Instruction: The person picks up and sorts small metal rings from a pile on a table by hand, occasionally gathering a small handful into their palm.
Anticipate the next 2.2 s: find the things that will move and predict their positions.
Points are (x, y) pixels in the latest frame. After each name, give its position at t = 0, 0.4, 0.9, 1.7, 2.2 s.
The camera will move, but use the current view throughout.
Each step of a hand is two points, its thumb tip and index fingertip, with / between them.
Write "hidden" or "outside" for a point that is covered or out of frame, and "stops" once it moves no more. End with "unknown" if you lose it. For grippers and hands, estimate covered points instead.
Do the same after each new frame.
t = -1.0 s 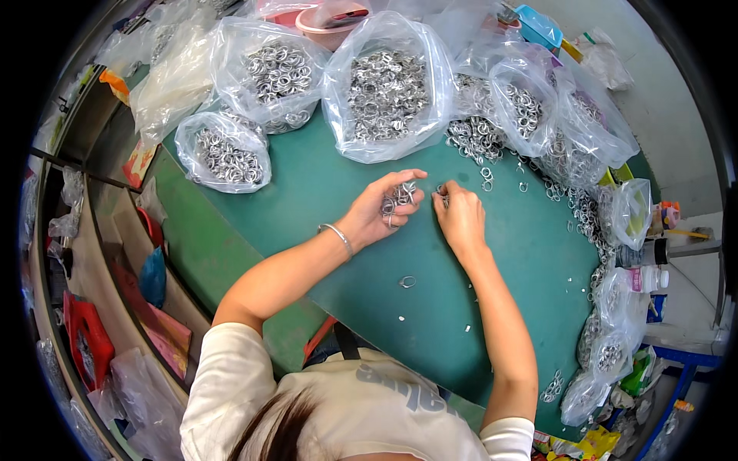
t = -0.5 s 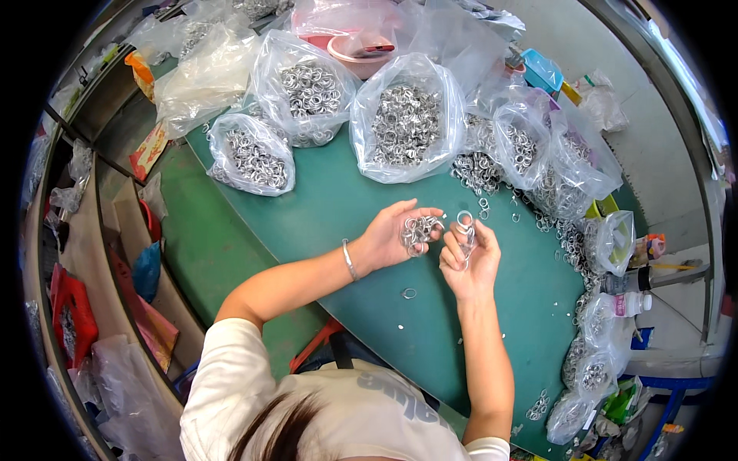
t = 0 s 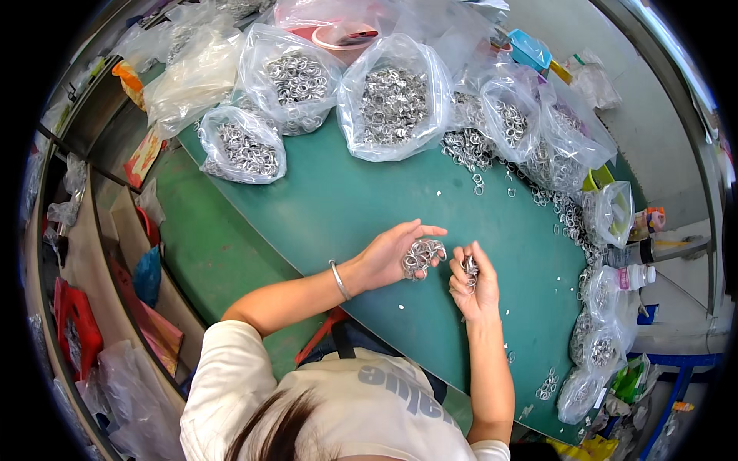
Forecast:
large handful of metal rings: (422, 257) (431, 274) (427, 274) (401, 281) (382, 252)
small bunch of metal rings: (469, 270) (481, 275) (475, 291) hidden hidden
single metal ring: (438, 262) (463, 253) hidden hidden hidden
left hand: (418, 219)/(445, 233) (431, 234)/(458, 254) (431, 242)/(452, 251) (397, 250)/(410, 255) (377, 224)/(387, 227)
right hand: (470, 243)/(462, 246) (462, 260)/(458, 259) (487, 265)/(481, 272) (434, 277)/(439, 261) (423, 292)/(429, 283)

